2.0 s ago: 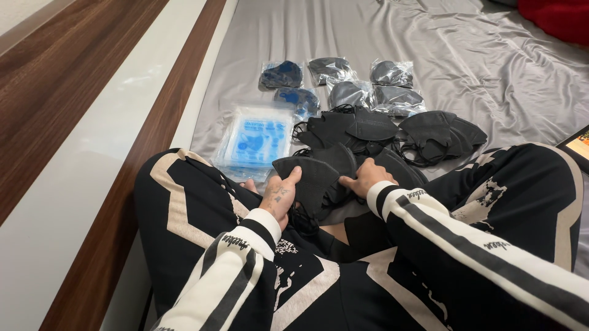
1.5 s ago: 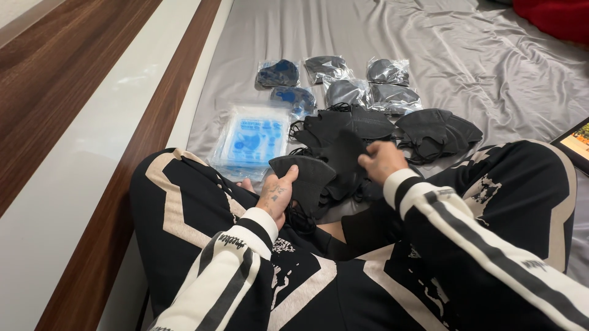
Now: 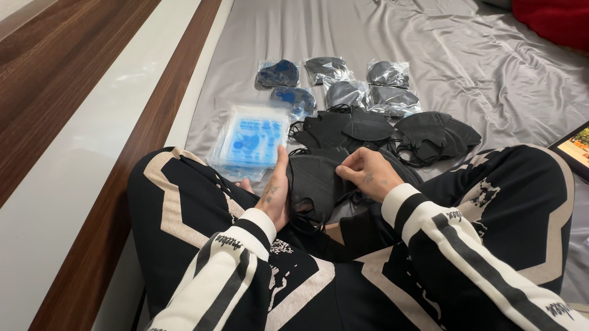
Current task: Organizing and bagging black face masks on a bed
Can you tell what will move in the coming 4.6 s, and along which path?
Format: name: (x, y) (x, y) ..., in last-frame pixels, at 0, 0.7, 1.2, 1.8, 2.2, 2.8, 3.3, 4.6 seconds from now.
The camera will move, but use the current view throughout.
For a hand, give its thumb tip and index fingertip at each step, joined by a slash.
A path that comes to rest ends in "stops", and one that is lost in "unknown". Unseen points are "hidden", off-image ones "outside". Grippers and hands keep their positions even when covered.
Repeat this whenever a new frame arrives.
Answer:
stack of black face masks: (313, 187) (318, 184) (315, 188) (308, 180) (303, 175) (292, 185) (309, 189) (316, 185)
black face mask: hidden hidden hidden (341, 158) (348, 150) (314, 189) (320, 181) hidden
left hand: (292, 145)/(290, 167) (286, 145)/(304, 146) (312, 167)/(304, 175) (301, 162)/(285, 175) (296, 155)/(280, 170) (305, 159)/(300, 168) (298, 154)/(307, 172) (311, 164)/(307, 174)
right hand: (341, 169)/(345, 167) (335, 167)/(330, 174) (331, 163)/(332, 170) (345, 175)/(362, 169) (365, 146)/(368, 140) (322, 175)/(317, 169) (327, 166)/(333, 160) (330, 161)/(330, 169)

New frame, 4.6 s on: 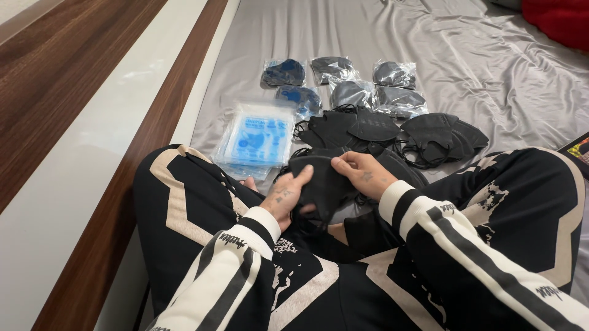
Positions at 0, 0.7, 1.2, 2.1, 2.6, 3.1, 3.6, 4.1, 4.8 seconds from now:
stack of black face masks: (320, 184) (312, 176) (307, 172) (309, 190) (320, 188) (322, 182) (323, 182) (312, 176) (311, 176)
black face mask: hidden (343, 158) (347, 149) (326, 178) (326, 183) hidden hidden hidden hidden
black face mask: hidden hidden hidden hidden hidden hidden hidden (343, 158) (353, 149)
left hand: (316, 163)/(311, 173) (300, 156)/(289, 170) (295, 156)/(286, 167) (313, 167)/(313, 170) (306, 151)/(304, 171) (286, 144)/(308, 141) (317, 156)/(310, 171) (300, 157)/(286, 171) (299, 160)/(283, 173)
right hand: (335, 161)/(335, 168) (337, 180)/(360, 175) (366, 148)/(369, 144) (344, 166)/(347, 161) (344, 165)/(347, 160) (341, 165)/(338, 173) (339, 160)/(337, 169) (345, 172)/(364, 175) (370, 153)/(377, 148)

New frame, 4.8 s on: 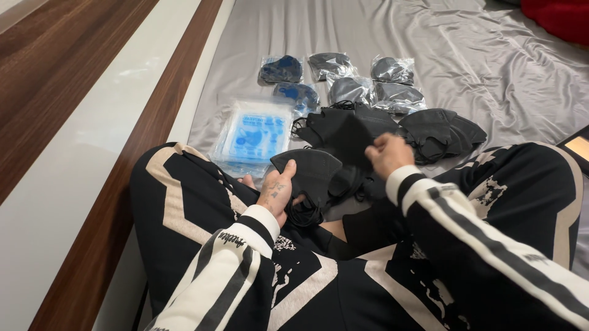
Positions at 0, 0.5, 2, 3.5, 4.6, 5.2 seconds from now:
stack of black face masks: (309, 172) (305, 169) (320, 178) (308, 172) (307, 189) (319, 183)
black face mask: (352, 144) (352, 170) hidden hidden hidden hidden
black face mask: hidden hidden hidden (345, 152) (325, 179) (325, 179)
left hand: (296, 157)/(281, 169) (296, 152)/(288, 165) (290, 144)/(306, 150) (296, 160)/(291, 168) (318, 152)/(311, 158) (312, 146)/(300, 168)
right hand: (368, 149)/(375, 144) (371, 150)/(368, 151) (342, 161)/(339, 170) (350, 168)/(360, 161) (335, 163)/(334, 154) (340, 162)/(339, 153)

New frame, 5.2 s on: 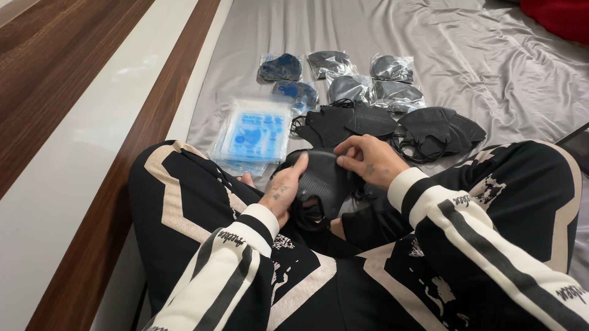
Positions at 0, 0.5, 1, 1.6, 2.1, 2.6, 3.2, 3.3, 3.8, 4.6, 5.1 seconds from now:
stack of black face masks: (318, 182) (318, 178) (321, 179) (310, 169) (308, 169) (305, 166) (308, 184) (310, 184) (319, 178) (316, 177) (313, 172)
black face mask: hidden hidden hidden (340, 154) (344, 150) (372, 160) (323, 177) (323, 177) hidden hidden hidden
left hand: (310, 145)/(299, 167) (282, 138)/(304, 136) (312, 156)/(304, 164) (289, 156)/(279, 166) (291, 155)/(277, 165) (289, 153)/(277, 163) (304, 156)/(291, 162) (302, 152)/(280, 163) (312, 145)/(304, 157) (280, 135)/(306, 138) (294, 160)/(283, 172)
right hand: (338, 161)/(338, 152) (339, 158)/(336, 170) (337, 156)/(336, 169) (338, 175)/(354, 168) (361, 154)/(363, 151) (382, 137)/(379, 138) (332, 157)/(335, 150) (332, 157)/(336, 151) (338, 155)/(338, 160) (332, 156)/(326, 168) (344, 156)/(346, 167)

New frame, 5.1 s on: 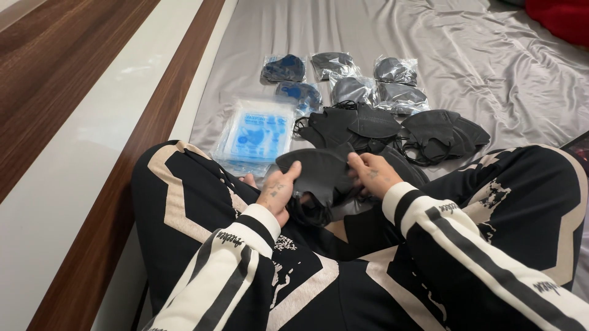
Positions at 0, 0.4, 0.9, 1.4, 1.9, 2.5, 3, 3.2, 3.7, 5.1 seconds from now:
stack of black face masks: (317, 173) (308, 168) (309, 168) (308, 166) (300, 159) (317, 181) (326, 176) (326, 174) (322, 178) (307, 165)
black face mask: hidden (344, 154) (344, 163) (361, 141) (333, 184) (329, 176) hidden hidden hidden hidden
left hand: (297, 161)/(286, 172) (289, 159)/(277, 171) (298, 153)/(283, 166) (290, 154)/(275, 168) (311, 154)/(303, 163) (303, 141)/(301, 160) (299, 143)/(314, 149) (289, 136)/(311, 134) (294, 138)/(313, 142) (288, 156)/(271, 166)
right hand: (347, 158)/(350, 168) (333, 176)/(338, 170) (344, 167)/(351, 157) (384, 134)/(386, 129) (340, 161)/(333, 155) (336, 155)/(339, 149) (343, 158)/(343, 169) (343, 157)/(340, 172) (340, 159)/(336, 172) (359, 157)/(362, 152)

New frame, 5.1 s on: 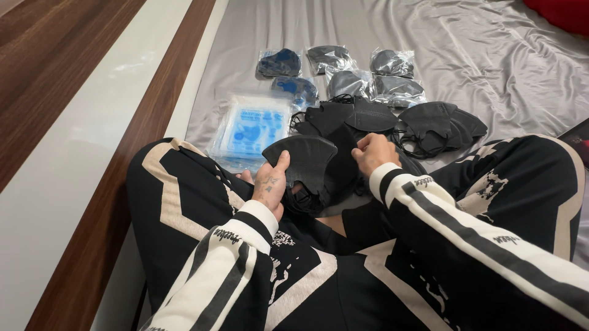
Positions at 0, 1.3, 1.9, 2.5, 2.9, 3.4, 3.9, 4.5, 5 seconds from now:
stack of black face masks: (303, 161) (308, 181) (321, 175) (322, 173) (308, 163) (301, 160) (301, 159) (302, 159) (303, 184)
black face mask: (344, 147) (323, 173) hidden hidden hidden hidden hidden hidden hidden
black face mask: hidden hidden hidden hidden hidden (338, 154) (336, 161) (376, 161) (323, 174)
left hand: (284, 152)/(267, 163) (323, 156)/(310, 161) (307, 143)/(309, 152) (294, 140)/(296, 149) (290, 150)/(279, 165) (282, 149)/(265, 165) (284, 149)/(265, 166) (287, 148)/(268, 163) (312, 157)/(304, 159)
right hand: (355, 152)/(359, 147) (329, 153)/(332, 147) (337, 151)/(336, 161) (337, 148)/(337, 162) (348, 153)/(350, 162) (328, 176)/(331, 170) (333, 164)/(343, 152) (386, 137)/(379, 132) (322, 149)/(325, 143)

